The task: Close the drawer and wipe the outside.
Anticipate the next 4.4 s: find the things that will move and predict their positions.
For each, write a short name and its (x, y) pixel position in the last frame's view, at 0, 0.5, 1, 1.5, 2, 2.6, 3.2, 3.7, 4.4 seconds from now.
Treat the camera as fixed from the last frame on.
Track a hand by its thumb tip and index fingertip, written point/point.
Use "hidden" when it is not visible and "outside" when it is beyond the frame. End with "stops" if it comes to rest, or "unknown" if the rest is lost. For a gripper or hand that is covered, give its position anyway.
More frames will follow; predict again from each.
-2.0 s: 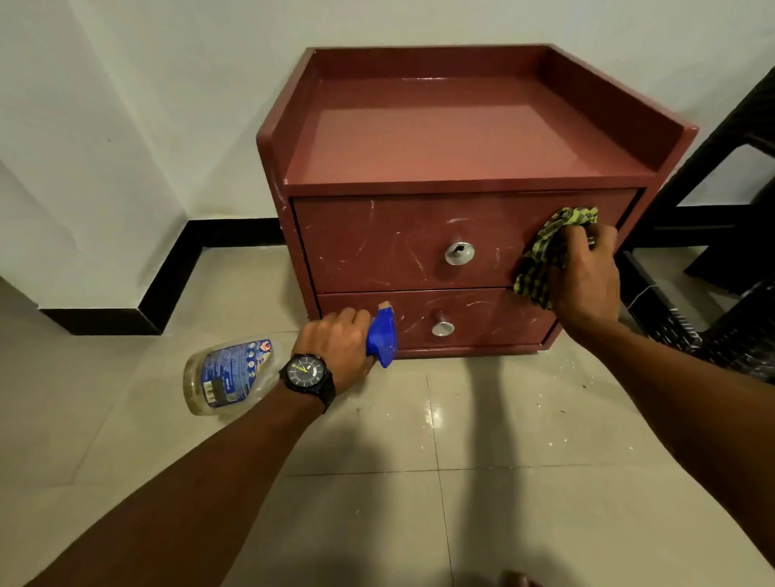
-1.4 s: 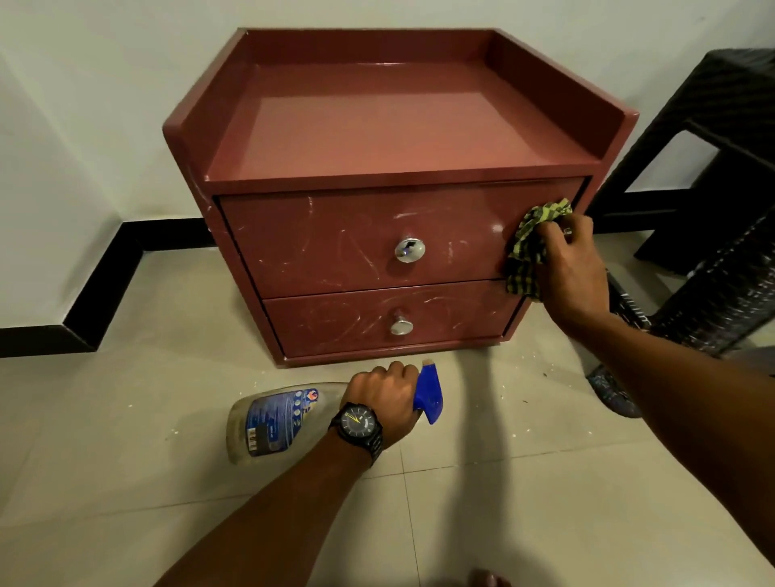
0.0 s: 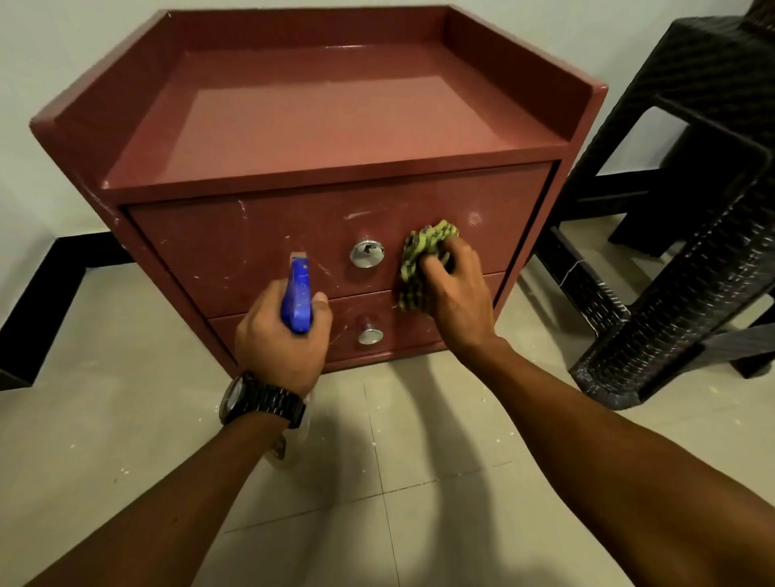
clear spray bottle with blue nozzle: (291, 369) (243, 396) (224, 399) (246, 393) (248, 391) (251, 395) (264, 391) (283, 386) (268, 380)
yellow and black checkered cloth: (421, 259) (397, 235) (375, 216) (413, 305) (396, 322) (429, 335) (449, 344) (539, 195) (447, 282)
left hand: (318, 294)/(304, 309) (261, 326)/(253, 339) (248, 328)/(236, 335) (252, 318)/(238, 328) (254, 314)/(243, 322) (254, 324)/(240, 323) (263, 317)/(254, 309) (283, 311)/(277, 313) (263, 302)/(256, 308)
right hand: (422, 278)/(417, 259) (403, 260)/(402, 236) (388, 237)/(384, 228) (421, 308)/(424, 290) (400, 326)/(406, 313) (444, 331)/(451, 319) (464, 339)/(471, 334) (537, 209)/(555, 196) (444, 292)/(452, 285)

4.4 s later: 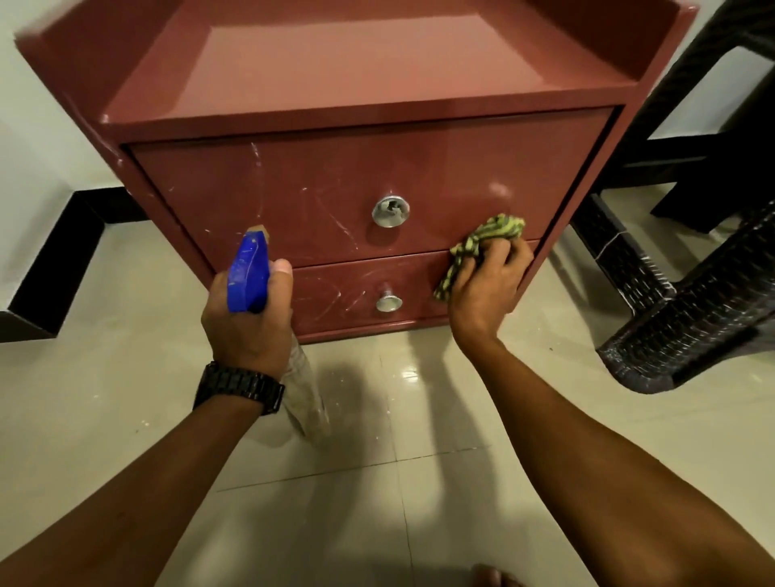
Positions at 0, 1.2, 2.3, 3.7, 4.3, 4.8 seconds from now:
clear spray bottle with blue nozzle: (283, 343) (137, 412) (106, 436) (157, 404) (192, 397) (173, 396)
yellow and black checkered cloth: (477, 248) (261, 175) (184, 248) (298, 323) (306, 297) (341, 267)
left hand: (280, 259)/(272, 265) (137, 318)/(127, 323) (111, 337)/(102, 346) (136, 330)/(132, 335) (183, 322)/(181, 325) (156, 319)/(151, 325)
right hand: (473, 260)/(482, 252) (273, 186)/(258, 166) (211, 265)/(202, 254) (310, 344)/(312, 339) (321, 306)/(320, 306) (353, 271)/(350, 267)

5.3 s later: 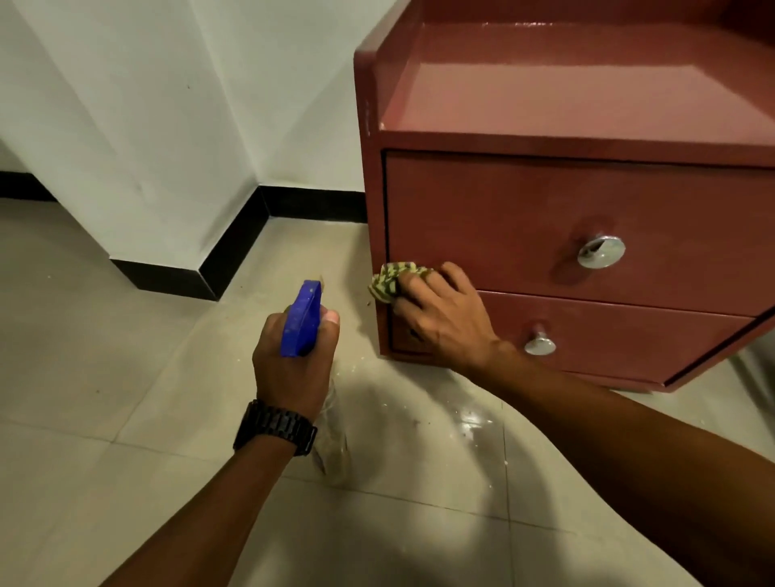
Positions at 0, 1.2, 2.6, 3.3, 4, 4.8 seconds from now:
clear spray bottle with blue nozzle: (321, 385) (324, 386) (365, 361) (381, 367) (382, 368) (418, 370)
yellow and black checkered cloth: (397, 284) (376, 189) (588, 367) (547, 330) (570, 336) (610, 267)
left hand: (329, 311)/(322, 312) (328, 314)/(318, 313) (366, 294)/(358, 295) (387, 295)/(372, 295) (390, 298)/(373, 300) (427, 299)/(414, 299)
right hand: (410, 300)/(404, 294) (385, 203)/(368, 172) (601, 376)/(604, 356) (547, 359)/(533, 333) (596, 334)/(580, 326) (588, 288)/(629, 240)

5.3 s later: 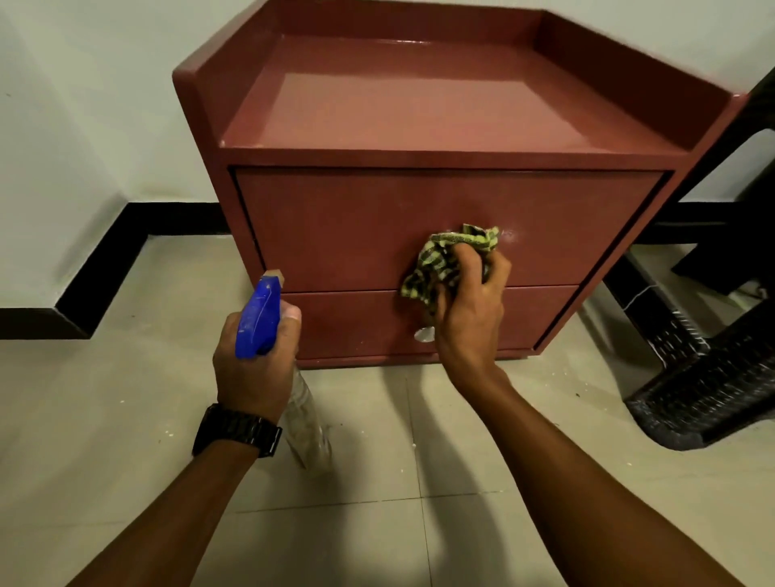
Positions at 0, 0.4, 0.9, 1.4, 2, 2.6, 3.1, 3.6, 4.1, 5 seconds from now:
clear spray bottle with blue nozzle: (291, 378) (283, 384) (245, 387) (210, 399) (261, 388) (307, 371) (331, 367) (364, 353) (349, 353) (203, 401)
yellow and black checkered cloth: (444, 259) (366, 216) (402, 194) (295, 338) (479, 354) (427, 313) (527, 345) (609, 209) (606, 213) (400, 368)
left hand: (288, 307)/(277, 307) (278, 313)/(271, 322) (233, 311)/(229, 318) (206, 322)/(204, 325) (260, 316)/(252, 318) (305, 302)/(304, 300) (332, 304)/(333, 293) (365, 285)/(364, 283) (351, 285)/(348, 278) (191, 319)/(189, 326)
right hand: (443, 285)/(452, 241) (377, 242)/(355, 234) (393, 209)/(386, 183) (309, 370)/(289, 347) (479, 390)/(478, 365) (421, 329)/(408, 324) (547, 351)/(550, 332) (627, 212)/(646, 190) (630, 218)/(652, 184) (423, 353)/(426, 349)

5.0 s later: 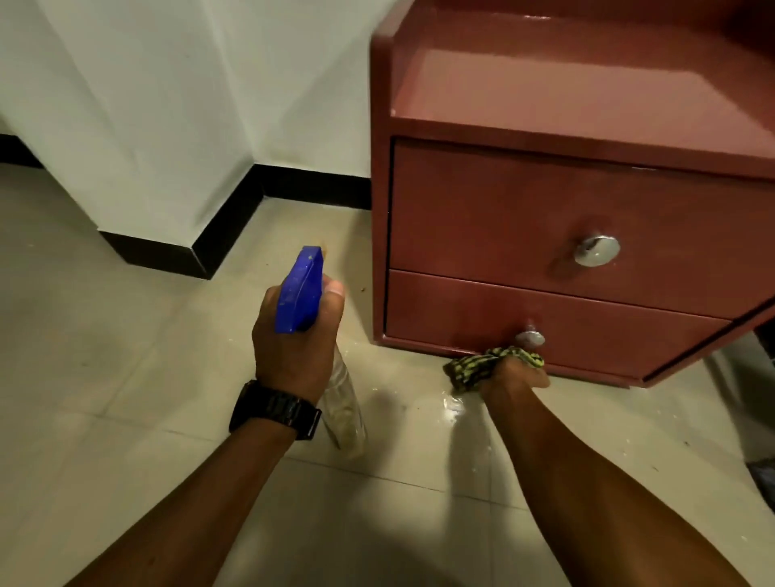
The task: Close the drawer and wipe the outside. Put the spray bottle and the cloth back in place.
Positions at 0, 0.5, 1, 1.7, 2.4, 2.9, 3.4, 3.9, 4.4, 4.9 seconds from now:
clear spray bottle with blue nozzle: (329, 357) (299, 360) (318, 356) (401, 303) (453, 139) outside hidden hidden hidden hidden
yellow and black checkered cloth: (487, 367) (380, 285) (484, 173) (694, 237) (698, 114) (765, 112) outside hidden hidden hidden
left hand: (330, 280)/(327, 285) (297, 281)/(290, 282) (323, 282)/(306, 276) (413, 224)/(404, 222) (481, 9)/(428, 109) outside outside unknown
right hand: (516, 357)/(518, 354) (393, 277)/(398, 268) (490, 190)/(489, 153) (774, 222)/outside (688, 109)/(710, 101) outside/(745, 74) outside unknown

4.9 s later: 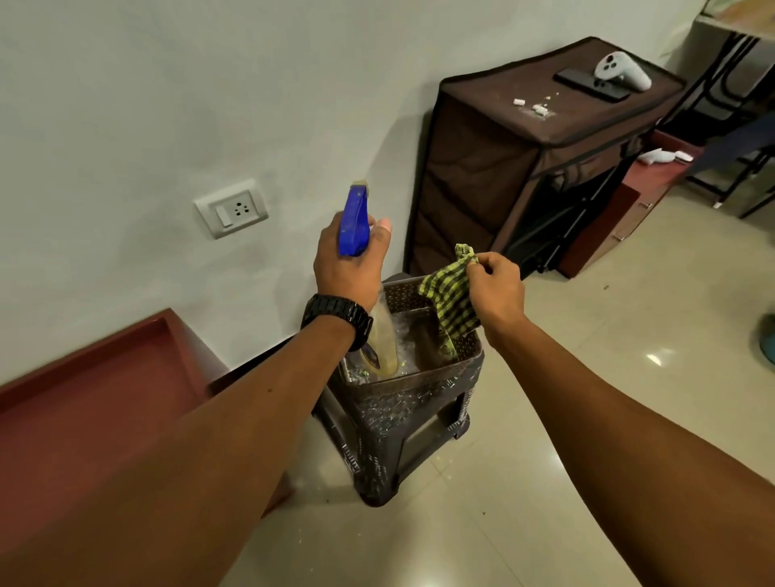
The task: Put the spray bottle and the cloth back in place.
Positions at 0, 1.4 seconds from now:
clear spray bottle with blue nozzle: (369, 288) (364, 313)
yellow and black checkered cloth: (452, 294) (427, 345)
left hand: (384, 220)/(373, 228) (389, 285)/(363, 273)
right hand: (477, 259)/(465, 259) (439, 344)/(431, 339)

